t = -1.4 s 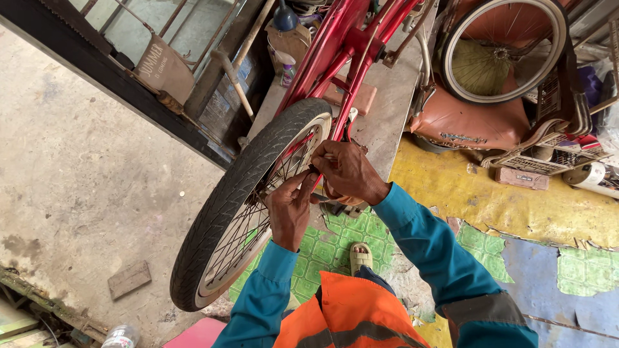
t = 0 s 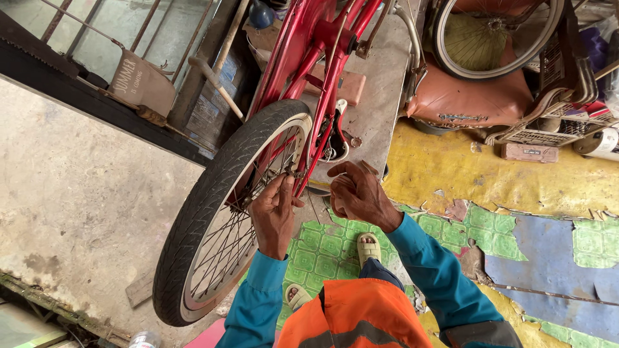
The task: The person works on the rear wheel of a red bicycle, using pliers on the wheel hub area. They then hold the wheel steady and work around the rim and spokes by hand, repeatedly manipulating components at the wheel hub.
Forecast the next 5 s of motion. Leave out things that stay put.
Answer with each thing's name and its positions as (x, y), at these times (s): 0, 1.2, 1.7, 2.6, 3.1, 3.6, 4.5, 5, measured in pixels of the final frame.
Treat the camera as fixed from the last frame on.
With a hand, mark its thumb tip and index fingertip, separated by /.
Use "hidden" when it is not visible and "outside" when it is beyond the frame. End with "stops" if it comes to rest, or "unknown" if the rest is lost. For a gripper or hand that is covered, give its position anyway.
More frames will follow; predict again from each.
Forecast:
crumpled orange plastic bag: (339, 205) (358, 195) (344, 193) (318, 182) (316, 184) (328, 191) (345, 189) (351, 192)
right hand: (337, 187)/(332, 178) (362, 189)/(363, 181) (349, 184)/(343, 182) (312, 175)/(309, 163) (316, 176)/(314, 167) (345, 172)/(333, 175) (351, 179)/(344, 179) (364, 174)/(352, 175)

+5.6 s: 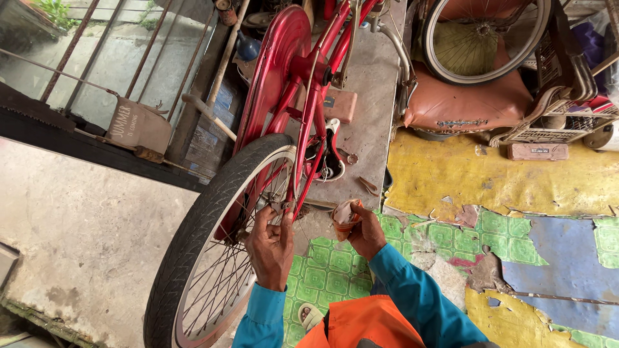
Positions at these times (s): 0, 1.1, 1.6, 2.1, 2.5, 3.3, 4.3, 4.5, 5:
crumpled orange plastic bag: (346, 217) (351, 219) (358, 214) (355, 203) (353, 192) (351, 210) (351, 193) (342, 192) (349, 196)
left hand: (289, 218)/(280, 207) (291, 218)/(278, 210) (290, 221)/(277, 212) (289, 221)/(277, 214) (294, 224)/(279, 218) (304, 238)/(284, 216) (310, 291)/(304, 279) (303, 292)/(298, 283) (274, 322)/(273, 318)
right hand: (354, 201)/(344, 202) (358, 202)/(349, 203) (363, 198)/(356, 198) (356, 188)/(353, 197) (356, 176)/(348, 183) (360, 196)/(349, 201) (350, 179)/(345, 182) (340, 186)/(346, 180) (353, 192)/(359, 179)

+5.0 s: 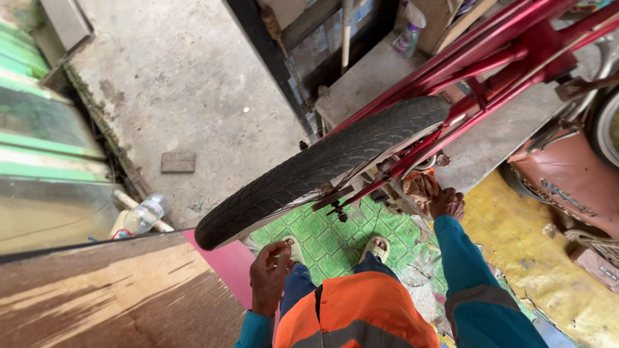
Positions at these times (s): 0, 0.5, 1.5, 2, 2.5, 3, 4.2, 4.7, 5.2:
red bicycle's rear wheel with black tire: (319, 176) (319, 176) (312, 179) (308, 182) (307, 181) (308, 177) hidden hidden hidden
left hand: (287, 251)/(287, 245) (272, 239)/(254, 226) (271, 203)/(282, 197) (278, 196)/(288, 190) (268, 214)/(276, 207) (238, 210)/(250, 202) unknown
right hand: (428, 190)/(443, 183) (449, 180)/(448, 187) (318, 236)/(315, 230) (302, 237)/(301, 232) (273, 235)/(273, 230) (258, 226)/(259, 225) (259, 228)/(264, 230) (260, 224)/(265, 228) (258, 223)/(263, 224)

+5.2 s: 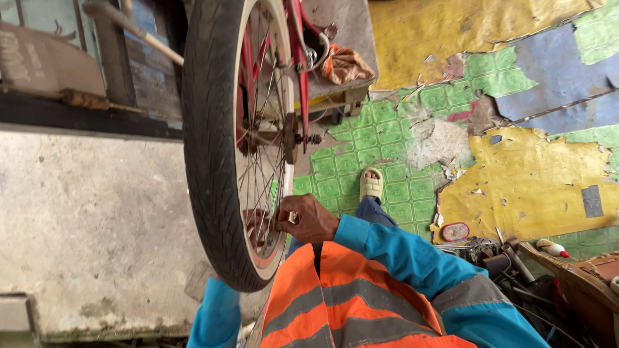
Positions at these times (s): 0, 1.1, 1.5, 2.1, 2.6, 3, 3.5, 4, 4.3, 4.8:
right hand: (277, 227)/(281, 223) (277, 223)/(279, 221) (279, 224)/(283, 221) (276, 229)/(283, 223) (278, 225)/(282, 222) (295, 217)/(298, 218) (282, 224)/(287, 221) (280, 218)/(274, 212) stops

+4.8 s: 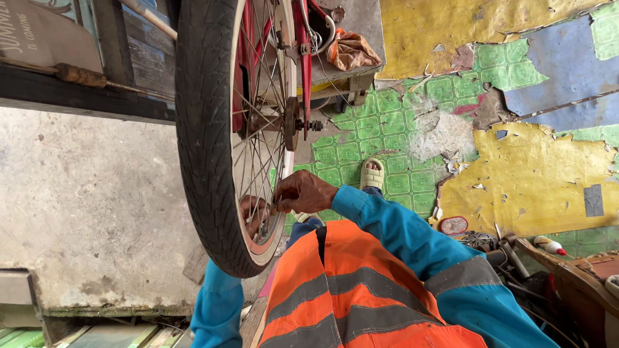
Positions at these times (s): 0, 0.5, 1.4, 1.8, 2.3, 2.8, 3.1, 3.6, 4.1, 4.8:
red bicycle's rear wheel with black tire: hidden hidden hidden (282, 125) (259, 125) (277, 107) (275, 105) (262, 115) (254, 117) (255, 113)
right hand: (279, 209)/(274, 205) (280, 210)/(275, 205) (289, 203)/(286, 202) (295, 196)/(291, 191) (288, 198)/(294, 197) (285, 192)/(286, 188) (287, 197)/(285, 191) (285, 197)/(280, 194) (280, 201)/(275, 195) (292, 204)/(282, 195)

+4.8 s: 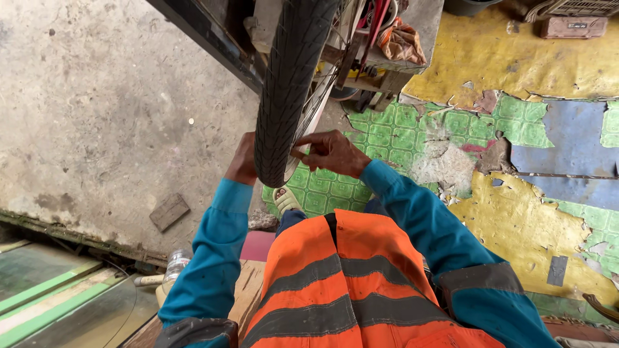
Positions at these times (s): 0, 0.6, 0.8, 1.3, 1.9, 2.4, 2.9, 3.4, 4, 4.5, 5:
red bicycle's rear wheel with black tire: (302, 58) (297, 53) (295, 52) (294, 49) (293, 50) (296, 53) (296, 54) (293, 52) (291, 52) (289, 52) (292, 56)
left hand: (259, 128)/(275, 125) (277, 137)/(283, 134) (265, 129)/(276, 126) (270, 133)/(279, 123) (258, 127)/(271, 124) (275, 146)/(278, 134) (263, 137)/(274, 129) (246, 134)/(262, 128) (256, 128)/(265, 119) (252, 132)/(256, 116) (245, 131)/(261, 123)
right hand: (306, 159)/(297, 148) (303, 150)/(297, 148) (296, 150)/(294, 147) (291, 143)/(295, 141) (292, 147)/(289, 146) (292, 145)/(292, 145) (292, 148)/(294, 148) (292, 149)/(294, 150) stops

